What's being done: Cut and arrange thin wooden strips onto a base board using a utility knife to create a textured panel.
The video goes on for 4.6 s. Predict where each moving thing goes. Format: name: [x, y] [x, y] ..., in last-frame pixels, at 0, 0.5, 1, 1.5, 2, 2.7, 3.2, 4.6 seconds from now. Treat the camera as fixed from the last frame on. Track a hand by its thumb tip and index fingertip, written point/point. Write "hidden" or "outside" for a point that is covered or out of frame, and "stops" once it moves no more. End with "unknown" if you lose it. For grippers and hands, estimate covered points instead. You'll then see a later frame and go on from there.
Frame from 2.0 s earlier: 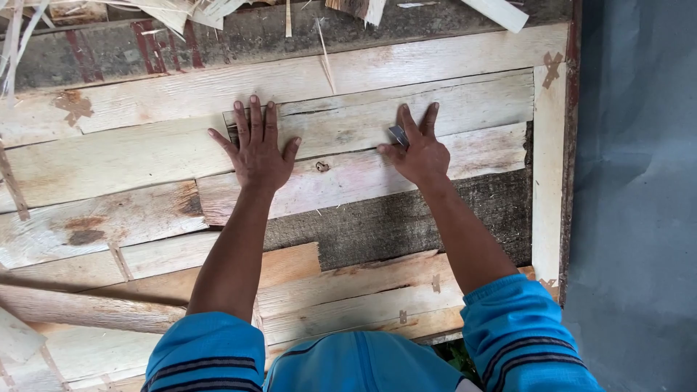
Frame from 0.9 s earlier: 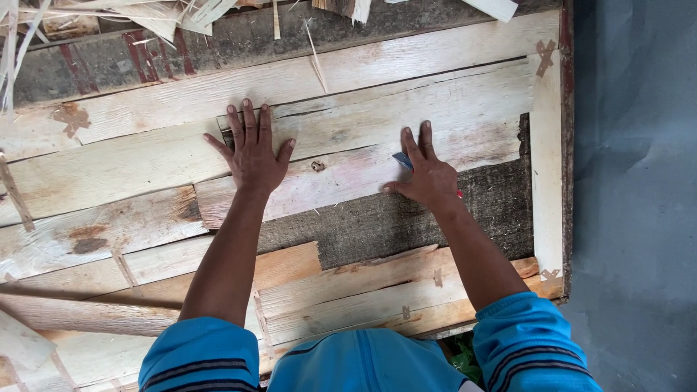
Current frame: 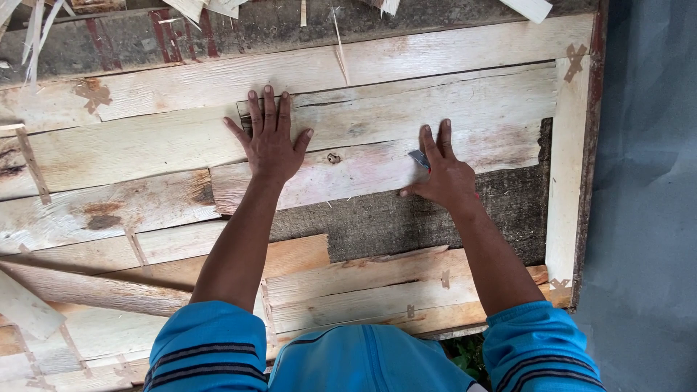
red utility knife: [423, 161] [422, 161] [422, 160] [423, 159] [422, 160] [446, 166] [537, 13] [496, 57]
long narrow white veneer strip: [528, 8] [528, 8] [528, 8] [528, 8] [528, 8] [528, 8] [528, 8] outside
left hand: [308, 130]/[284, 92] [309, 131]/[284, 92] [308, 134]/[281, 96] [307, 132]/[280, 95] [305, 133]/[278, 95] [331, 218]/[315, 192] [394, 146]/[391, 127] [415, 134]/[415, 119]
right hand: [397, 194]/[424, 126] [399, 197]/[424, 127] [400, 197]/[426, 124] [401, 196]/[426, 124] [401, 197]/[427, 125] [436, 173]/[459, 138] [520, 23]/outside [490, 18]/[500, 20]

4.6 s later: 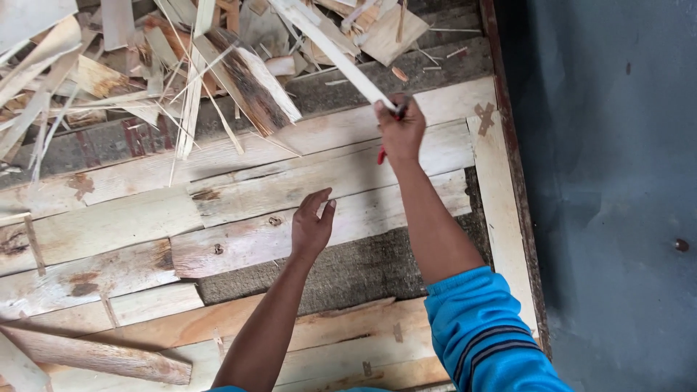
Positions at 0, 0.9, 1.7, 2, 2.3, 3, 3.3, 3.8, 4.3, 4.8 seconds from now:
red utility knife: [391, 133] [404, 128] [403, 357] outside [434, 380] [485, 290] [481, 266] stops
square tan veneer piece: [393, 33] [421, 58] [351, 305] [397, 362] [413, 343] [475, 236] [476, 200] [471, 197] [474, 197] [469, 195]
long narrow white veneer strip: [332, 52] [291, 58] stops
left hand: [331, 202]/[331, 189] [326, 206]/[325, 194] [318, 299]/[326, 290] [372, 338]/[382, 320] [383, 328]/[384, 309] [456, 230]/[465, 213] [451, 191]/[459, 175] [445, 187]/[454, 172] [449, 187]/[459, 173] [445, 180]/[454, 168]
right hand: [378, 104]/[385, 105] [407, 94]/[422, 100] [400, 324]/[406, 317] [427, 375]/[432, 367] [433, 347]/[438, 348] [478, 257]/[479, 255] [471, 238]/[474, 235] stops

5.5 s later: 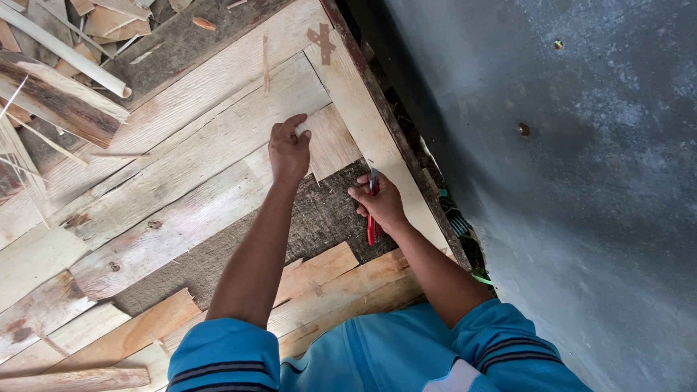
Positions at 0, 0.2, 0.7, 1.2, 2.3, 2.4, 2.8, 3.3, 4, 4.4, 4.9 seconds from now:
red utility knife: [371, 207] [372, 206] [370, 206] [328, 127] [327, 118] [327, 118] [327, 119] [328, 126] hidden hidden [363, 169]
left hand: [306, 135]/[305, 117] [309, 138]/[306, 120] [313, 139]/[307, 122] [314, 136]/[308, 122] [327, 167]/[315, 117] [326, 168]/[314, 117] [327, 166]/[314, 117] [328, 166]/[314, 118] [331, 166]/[313, 117] [331, 165]/[313, 115] [309, 158]/[307, 137]
right hand: [350, 190]/[360, 183] [350, 189]/[360, 182] [364, 185]/[361, 188] [328, 132]/[336, 136] [331, 143]/[334, 131] [331, 144]/[334, 130] [331, 141]/[334, 129] [333, 147]/[337, 131] [351, 170]/[355, 150] [363, 199]/[370, 182] [346, 155]/[354, 152]

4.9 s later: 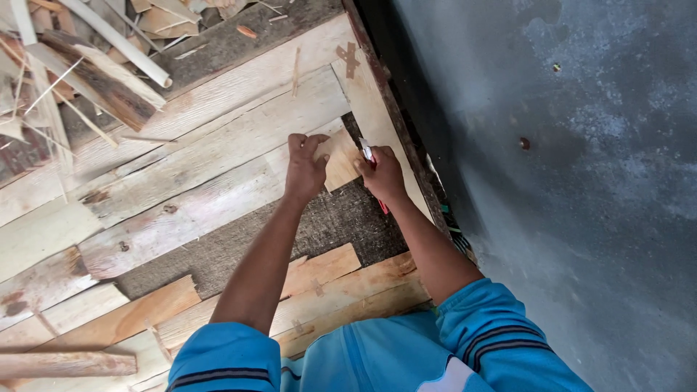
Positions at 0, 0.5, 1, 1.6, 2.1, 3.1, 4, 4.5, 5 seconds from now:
red utility knife: [375, 174] [381, 209] [383, 226] [397, 209] [385, 173] [389, 170] [388, 173] [385, 172] [384, 170]
square tan veneer piece: [339, 158] [316, 204] [286, 235] [288, 206] stops
small narrow tan veneer strip: hidden [359, 187] [352, 208] [365, 182] [357, 136] stops
left hand: [327, 157]/[328, 137] [300, 185]/[302, 174] [329, 202]/[319, 187] [355, 173]/[355, 170] [340, 136]/[342, 110] [351, 143]/[347, 115] [343, 142]/[339, 110] [345, 143]/[344, 115] [359, 151]/[341, 113]
right hand: [360, 159]/[367, 158] [363, 189]/[367, 192] [361, 214]/[363, 210] [379, 194]/[379, 190] [368, 157]/[371, 156] stops

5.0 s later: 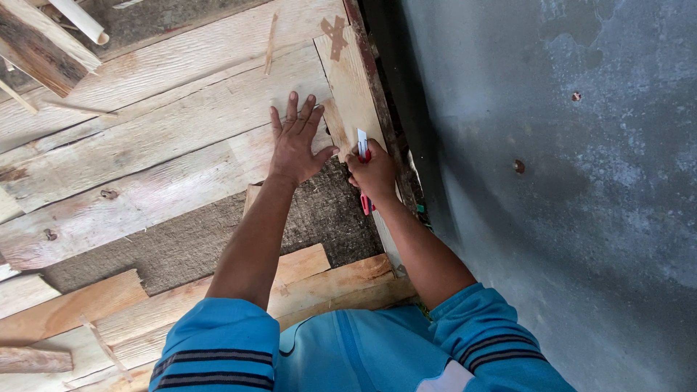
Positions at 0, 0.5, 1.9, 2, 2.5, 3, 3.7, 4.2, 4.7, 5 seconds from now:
red utility knife: [365, 172] [364, 172] [392, 143] [392, 142] [391, 141] [403, 134] [404, 151] [403, 147] [373, 154] [373, 221]
small narrow tan veneer strip: [337, 130] [337, 130] [338, 129] [337, 128] [337, 129] [339, 130] [339, 131] [339, 131] [324, 158] [311, 191]
left hand: [340, 149]/[323, 104] [340, 152]/[326, 104] [345, 163]/[327, 102] [346, 164]/[327, 102] [345, 161]/[326, 104] [344, 163]/[325, 104] [345, 165]/[327, 106] [341, 167]/[335, 116] [333, 182]/[304, 135] [344, 226]/[301, 199]
right hand: [349, 155]/[353, 153] [348, 156]/[353, 154] [356, 155]/[360, 145] [356, 154]/[359, 145] [357, 156]/[359, 146] [366, 145]/[374, 145] [369, 144]/[375, 156] [362, 137]/[367, 156] [366, 161]/[377, 163] [361, 206]/[364, 194]

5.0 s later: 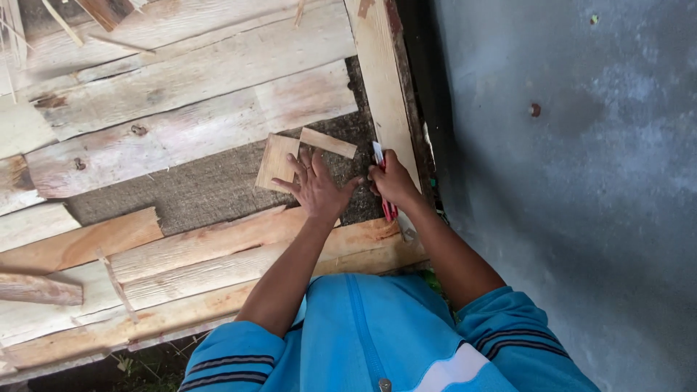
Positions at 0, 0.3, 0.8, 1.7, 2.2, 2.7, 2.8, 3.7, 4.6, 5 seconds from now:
red utility knife: [384, 183] [375, 205] [368, 184] [351, 148] [356, 160] [354, 155] [348, 151] hidden [363, 182] [382, 175]
small narrow tan veneer strip: [328, 143] [331, 147] [333, 145] [336, 142] [336, 143] [339, 143] [338, 141] [338, 141] [337, 141] [341, 162]
left hand: [357, 181]/[318, 150] [334, 156]/[340, 138] [333, 154]/[334, 140] [333, 151]/[337, 141] [335, 150]/[335, 143] [334, 151]/[336, 141] [333, 152]/[334, 143] [333, 151]/[333, 143] [327, 157]/[332, 140] [327, 164]/[339, 155]
right hand: [374, 165]/[378, 158] [366, 189]/[367, 191] [359, 171]/[361, 172] [350, 168]/[360, 147] [356, 182]/[364, 163] [352, 171]/[362, 153] [349, 166]/[360, 147] [349, 166]/[357, 144] [363, 195]/[370, 182] [362, 167]/[370, 150]

